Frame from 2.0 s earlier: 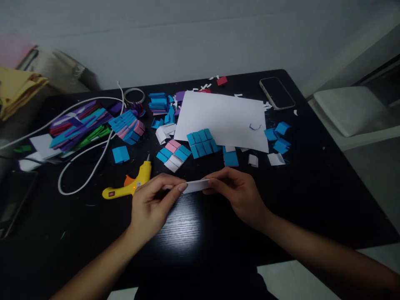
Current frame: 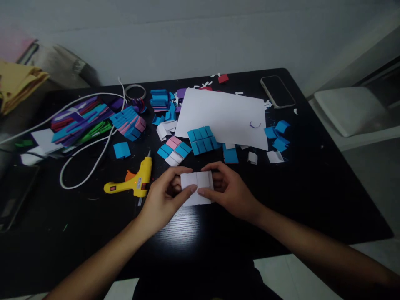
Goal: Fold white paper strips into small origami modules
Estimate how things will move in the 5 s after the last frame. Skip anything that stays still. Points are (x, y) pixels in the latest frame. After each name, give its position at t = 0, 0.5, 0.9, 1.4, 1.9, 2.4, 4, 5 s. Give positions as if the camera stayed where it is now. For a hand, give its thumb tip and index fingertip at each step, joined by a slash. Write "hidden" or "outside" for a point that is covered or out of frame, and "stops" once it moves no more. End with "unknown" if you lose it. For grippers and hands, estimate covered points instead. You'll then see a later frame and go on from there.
yellow hot glue gun: (138, 179) (138, 179) (138, 179) (140, 179) (145, 184) (162, 182) hidden (136, 183)
left hand: (194, 187)/(191, 173) (195, 193)/(199, 175) (168, 190)/(182, 180) (128, 192)/(137, 175) (144, 192)/(144, 193) (165, 189)/(160, 192) unknown
right hand: (198, 192)/(202, 172) (203, 184)/(199, 177) (205, 189)/(199, 193) (202, 191)/(190, 187) (201, 192)/(192, 188) (198, 194)/(191, 188) (198, 194)/(192, 191) (198, 195)/(191, 192)

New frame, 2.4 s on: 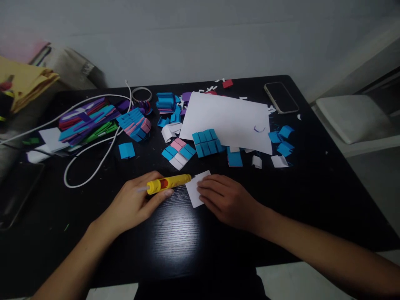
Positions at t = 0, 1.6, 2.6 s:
yellow hot glue gun: (167, 183) hidden (141, 183)

